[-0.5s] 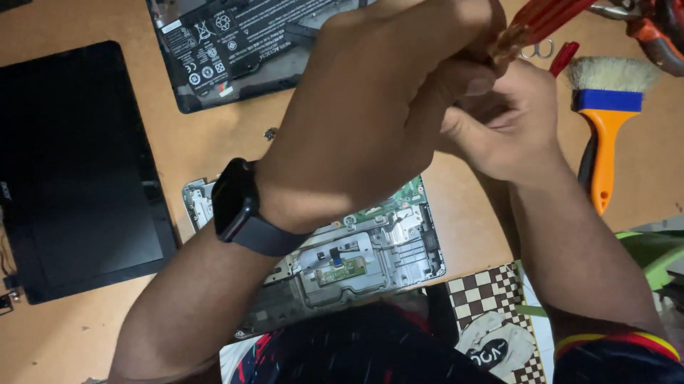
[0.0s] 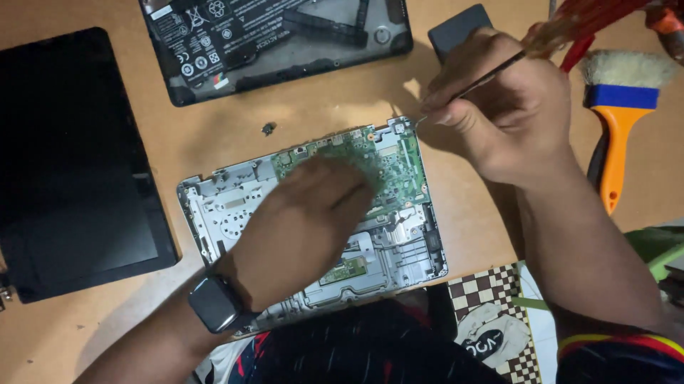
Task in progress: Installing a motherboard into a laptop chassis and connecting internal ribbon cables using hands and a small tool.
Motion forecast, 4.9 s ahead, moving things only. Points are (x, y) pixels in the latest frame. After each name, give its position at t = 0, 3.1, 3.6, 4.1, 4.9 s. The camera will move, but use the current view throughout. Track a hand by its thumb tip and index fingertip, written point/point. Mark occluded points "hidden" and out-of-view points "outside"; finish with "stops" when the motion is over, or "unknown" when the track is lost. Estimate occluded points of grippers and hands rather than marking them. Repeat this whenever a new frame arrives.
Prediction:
long red-handled screwdriver: (494, 73) hidden hidden hidden (510, 47)
clump of small black screws: (268, 129) (234, 134) (232, 137) hidden hidden
left hand: (347, 201)/(367, 198) (240, 141)/(232, 122) (228, 141)/(228, 123) (254, 145)/(253, 137) (261, 122)/(267, 120)

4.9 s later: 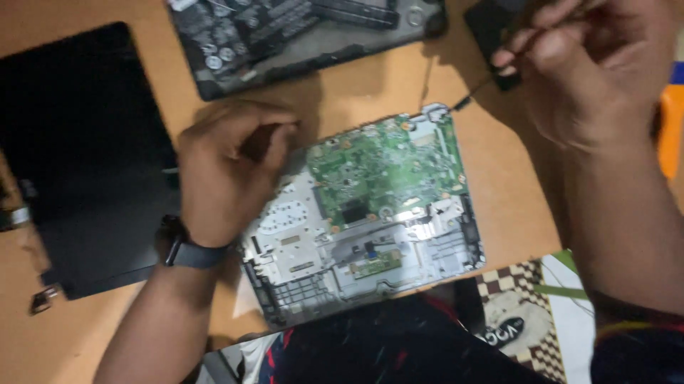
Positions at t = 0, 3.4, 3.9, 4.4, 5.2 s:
long red-handled screwdriver: (556, 32) hidden hidden (554, 79) (555, 35)
clump of small black screws: hidden (285, 114) (293, 101) (311, 106) hidden
left hand: (289, 123)/(295, 120) (275, 131)/(267, 103) (260, 115)/(260, 101) (309, 131)/(312, 113) (319, 110)/(316, 109)

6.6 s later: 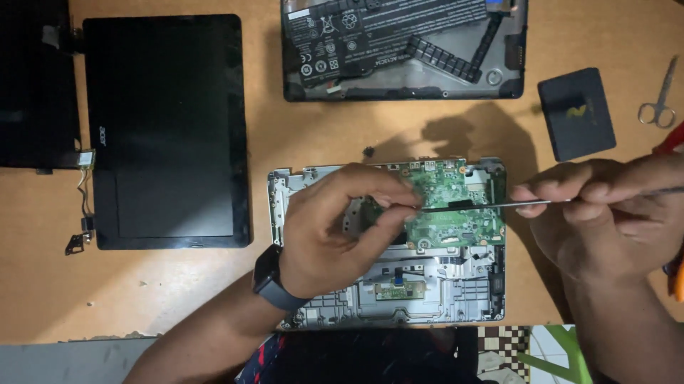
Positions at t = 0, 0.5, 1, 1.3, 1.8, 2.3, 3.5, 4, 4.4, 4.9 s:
long red-handled screwdriver: (609, 196) (606, 201) (612, 199) (610, 203) (639, 223) (650, 245) outside outside (671, 281) (666, 289)
single tiny screw: (417, 209) (412, 208) (411, 205) (410, 201) (431, 222) hidden (518, 231) (508, 240) (498, 238) (497, 242)
left hand: (413, 211)/(405, 190) (407, 213)/(401, 193) (407, 210)/(400, 195) (407, 206)/(400, 191) (424, 228)/(436, 214) (423, 249)/(443, 231) (428, 271)/(454, 248) (423, 263)/(452, 240) (445, 267)/(453, 244) (432, 268)/(454, 237)
right hand: (575, 203)/(575, 197) (575, 206)/(583, 202) (569, 204)/(583, 196) (611, 223)/(563, 196) (560, 221)/(573, 211) (594, 239)/(605, 229) (677, 261)/outside (640, 264)/(650, 269) (610, 259)/(625, 260) (612, 267)/(630, 270)

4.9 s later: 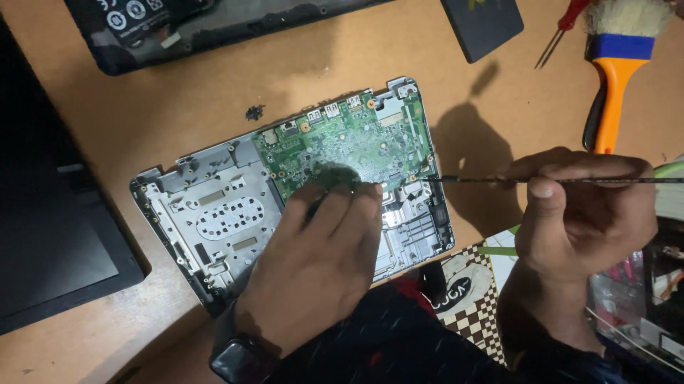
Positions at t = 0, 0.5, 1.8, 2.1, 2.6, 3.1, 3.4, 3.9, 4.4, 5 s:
long red-handled screwdriver: (593, 180) (588, 179) (569, 231) (565, 218) (568, 219) (568, 230) (556, 216) (548, 216) (565, 229) (578, 222)
left hand: (362, 234)/(376, 191) (360, 230)/(375, 196) (360, 231)/(373, 192) (357, 229)/(373, 193) (361, 224)/(373, 199) (358, 223)/(366, 196) (359, 223)/(367, 200) (358, 221)/(364, 204) (361, 229)/(408, 203) (531, 236)/(524, 253)
right hand: (540, 173)/(556, 169) (523, 173)/(540, 168) (516, 210)/(523, 215) (515, 200)/(526, 201) (522, 199)/(539, 203) (506, 206)/(509, 203) (479, 204)/(510, 192) (443, 200)/(490, 187) (428, 211)/(466, 198) (487, 206)/(490, 216)

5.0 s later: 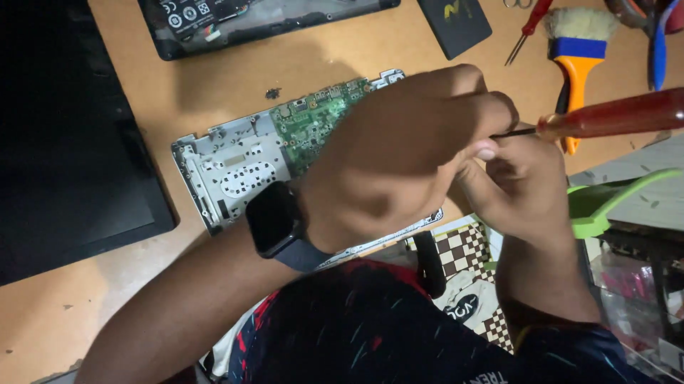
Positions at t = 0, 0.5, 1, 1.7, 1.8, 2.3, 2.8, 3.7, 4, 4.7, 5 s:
long red-handled screwdriver: (513, 133) (513, 123) (504, 125) (507, 118) (514, 119) (582, 105) (456, 121) (436, 107) stops
black ribbon cable with blue tip: hidden hidden hidden hidden hidden hidden (380, 178) (380, 178) (386, 173) (374, 166) (380, 166)
left hand: (476, 139)/(471, 152) (500, 130)/(473, 150) (428, 145)/(494, 122) (492, 131)/(465, 138) (489, 144)/(472, 139) (305, 161)/(305, 129) (306, 195)/(306, 170) (307, 186)/(307, 159) (317, 178)/(321, 161) (314, 187)/(321, 163) (316, 192)/(324, 161)
right hand: (462, 159)/(466, 170) (466, 142)/(474, 162) (471, 141)/(496, 183) (453, 140)/(453, 182) (478, 146)/(489, 167) (571, 97)/(574, 99) (461, 151)/(464, 134) (404, 193)/(416, 172) (394, 184)/(401, 174) (368, 179)/(384, 168) (380, 183)/(404, 164)

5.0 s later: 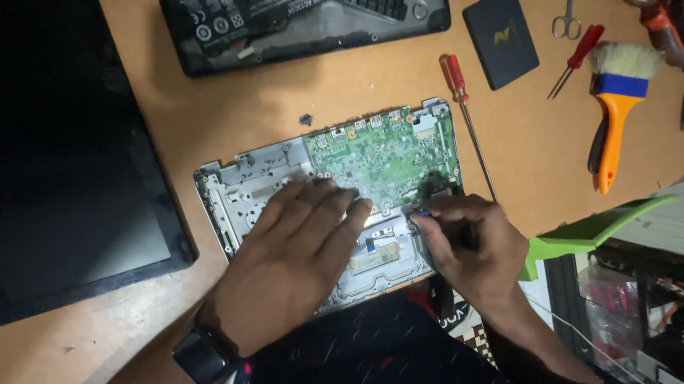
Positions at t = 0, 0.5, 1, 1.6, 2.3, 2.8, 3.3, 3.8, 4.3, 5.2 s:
black ribbon cable with blue tip: (423, 212) (424, 202) (421, 196) (416, 195) (411, 205) (421, 196) (417, 202) (413, 213) (419, 218) (419, 208)
left hand: (354, 240)/(366, 208) (367, 238)/(379, 218) (372, 235)/(380, 210) (367, 220)/(371, 206) (353, 240)/(362, 228) (357, 241)/(364, 231) (357, 239)/(369, 227) (357, 242)/(365, 234) (360, 244)/(371, 227) (355, 241)/(368, 222)
right hand: (414, 223)/(443, 206) (416, 216)/(427, 212) (417, 216)/(419, 212) (417, 217)/(417, 208) (412, 218)/(421, 209) (419, 213)/(417, 206) (420, 219)/(421, 207) (418, 218)/(421, 209) (423, 225)/(426, 221) (423, 211)/(431, 211)

